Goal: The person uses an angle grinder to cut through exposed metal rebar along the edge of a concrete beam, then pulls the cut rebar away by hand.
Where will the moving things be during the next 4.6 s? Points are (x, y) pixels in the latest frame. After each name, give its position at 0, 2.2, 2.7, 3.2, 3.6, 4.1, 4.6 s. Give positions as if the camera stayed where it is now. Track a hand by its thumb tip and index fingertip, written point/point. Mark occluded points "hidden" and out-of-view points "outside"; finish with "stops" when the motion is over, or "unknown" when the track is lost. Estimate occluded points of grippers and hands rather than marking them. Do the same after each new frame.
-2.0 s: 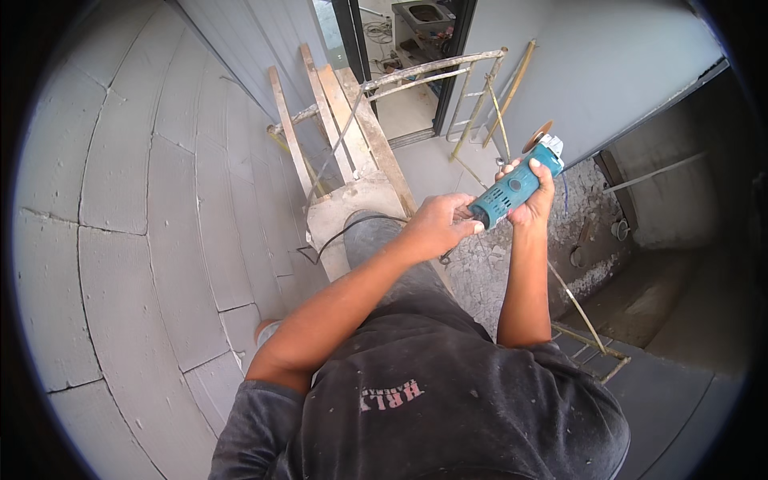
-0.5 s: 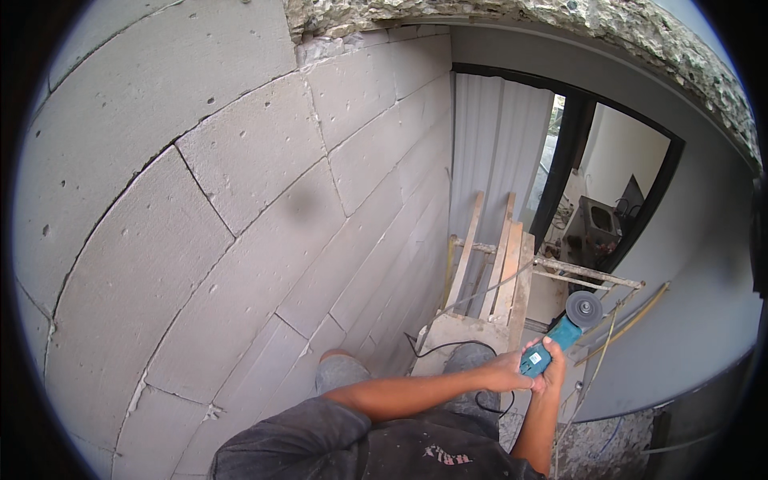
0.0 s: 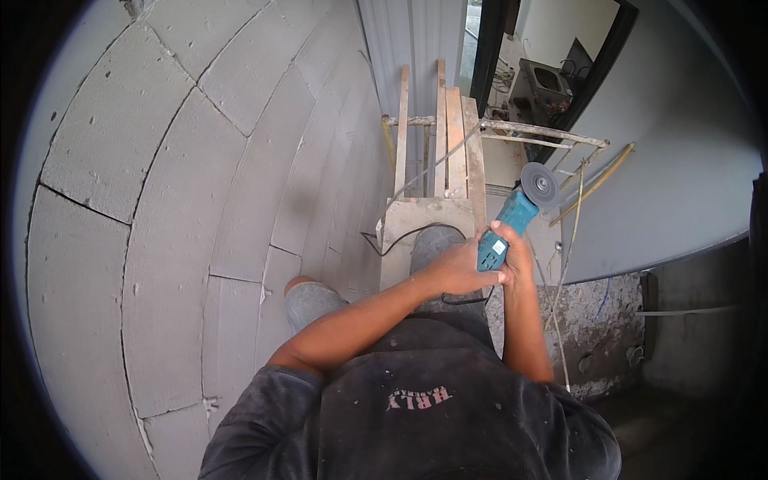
teal angle grinder: (512, 218) (449, 103) (440, 115) stops
claw hammer with wooden handle: hidden (482, 267) hidden hidden hidden hidden (365, 64)
right hand: (496, 223)/(493, 227) (453, 126)/(471, 128) (469, 241)/(474, 249) (459, 244)/(461, 239) (453, 252)/(458, 250) (456, 241)/(457, 242) (375, 71)/(385, 86)

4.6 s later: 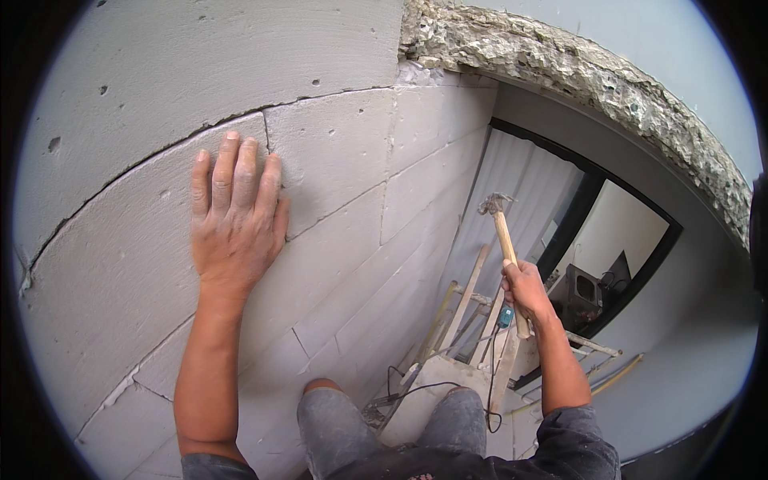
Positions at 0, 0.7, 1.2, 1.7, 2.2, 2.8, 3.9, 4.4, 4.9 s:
claw hammer with wooden handle: (509, 256) (514, 64) (518, 89) (500, 157) (473, 122) (491, 89) (464, 113) (479, 111) (454, 97)
right hand: (505, 260)/(505, 273) (511, 53)/(517, 79) (517, 91)/(528, 112) (499, 145)/(492, 158) (474, 112)/(463, 122) (479, 85)/(481, 100) (459, 123)/(478, 133) (473, 119)/(492, 129) (443, 96)/(451, 111)

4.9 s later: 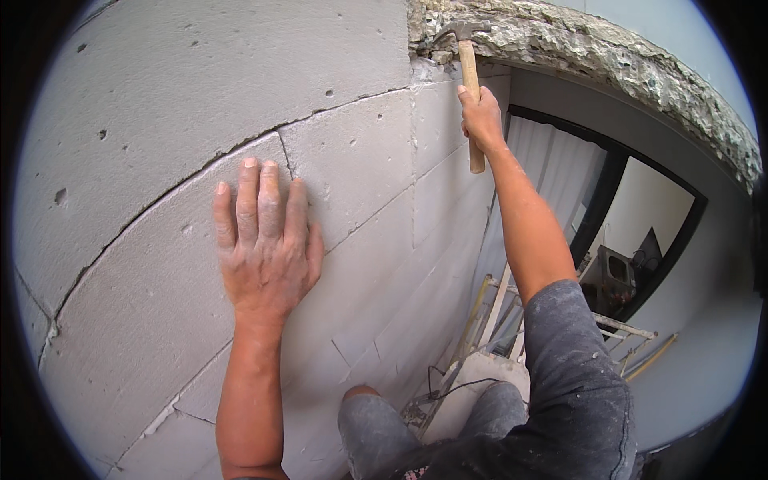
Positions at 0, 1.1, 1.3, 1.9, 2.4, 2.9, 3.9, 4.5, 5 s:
claw hammer with wooden handle: (472, 91) (492, 271) (479, 250) (468, 123) (466, 140) (467, 130) (462, 128) (459, 121) (465, 95)
left hand: (310, 226)/(298, 183) (263, 214)/(263, 158) (160, 80)/(165, 11) (157, 63)/outside (165, 69)/outside (167, 71)/outside (164, 70)/outside (163, 69)/outside (155, 68)/outside
right hand: (460, 91)/(470, 105) (496, 274)/(480, 288) (485, 244)/(469, 251) (468, 121)/(467, 113) (469, 133)/(463, 129) (466, 117)/(462, 112) (463, 111)/(458, 111) (455, 118)/(444, 126) (458, 91)/(454, 94)

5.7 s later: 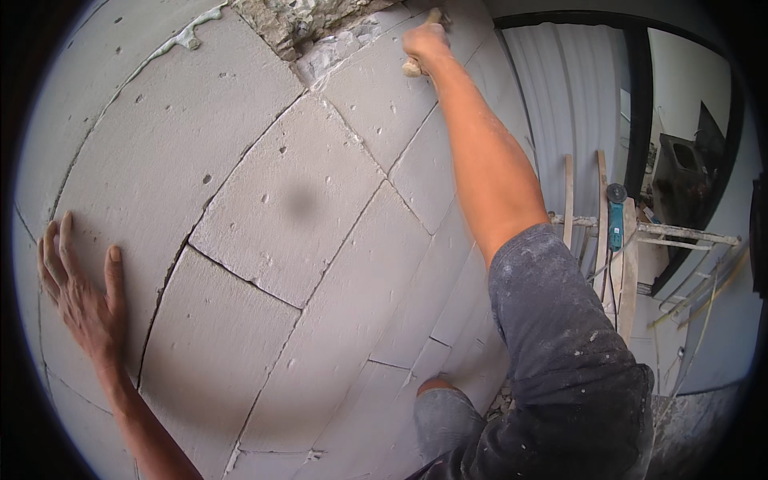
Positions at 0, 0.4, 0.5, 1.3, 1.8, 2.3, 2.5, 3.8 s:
claw hammer with wooden handle: (425, 38) (439, 40) (452, 39) (384, 45) (420, 51) (410, 44) (434, 62) (452, 57)
right hand: (418, 40)/(425, 45) (428, 46)/(435, 53) (447, 52)/(455, 59) (401, 43)/(387, 47) (426, 47)/(410, 51) (420, 50)/(407, 57) (429, 51)/(415, 55) (441, 60)/(438, 73)

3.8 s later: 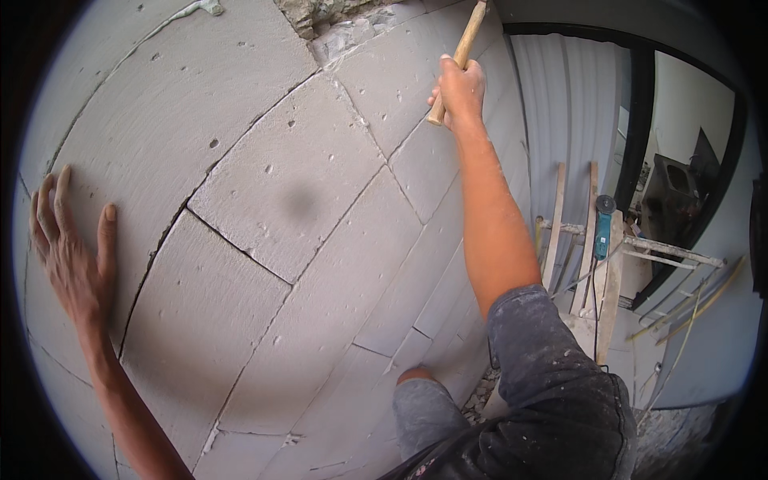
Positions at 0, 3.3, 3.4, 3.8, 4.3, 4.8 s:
claw hammer with wooden handle: (462, 55) (543, 359) (536, 363) stops
right hand: (451, 56)/(446, 69) (536, 382)/(540, 383) (530, 386)/(534, 387) (528, 377)/(531, 377) (522, 370)/(522, 371) (524, 364)/(524, 366)

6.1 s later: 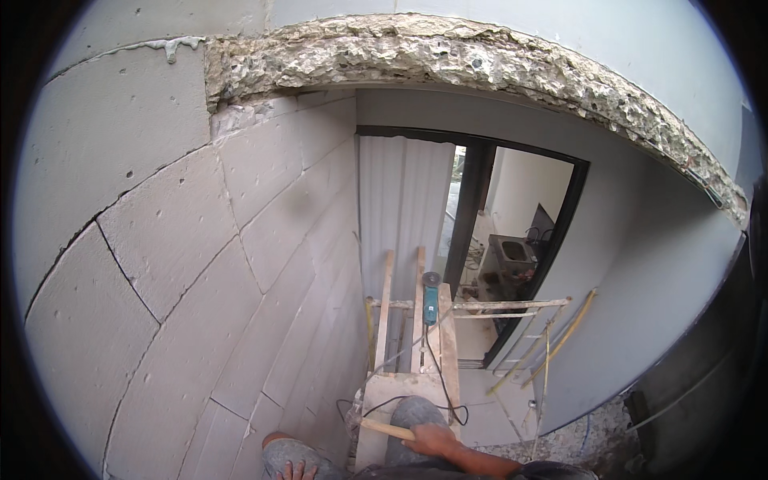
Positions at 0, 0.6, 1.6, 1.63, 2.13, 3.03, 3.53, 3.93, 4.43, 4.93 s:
left hand: outside/(312, 462) outside unknown

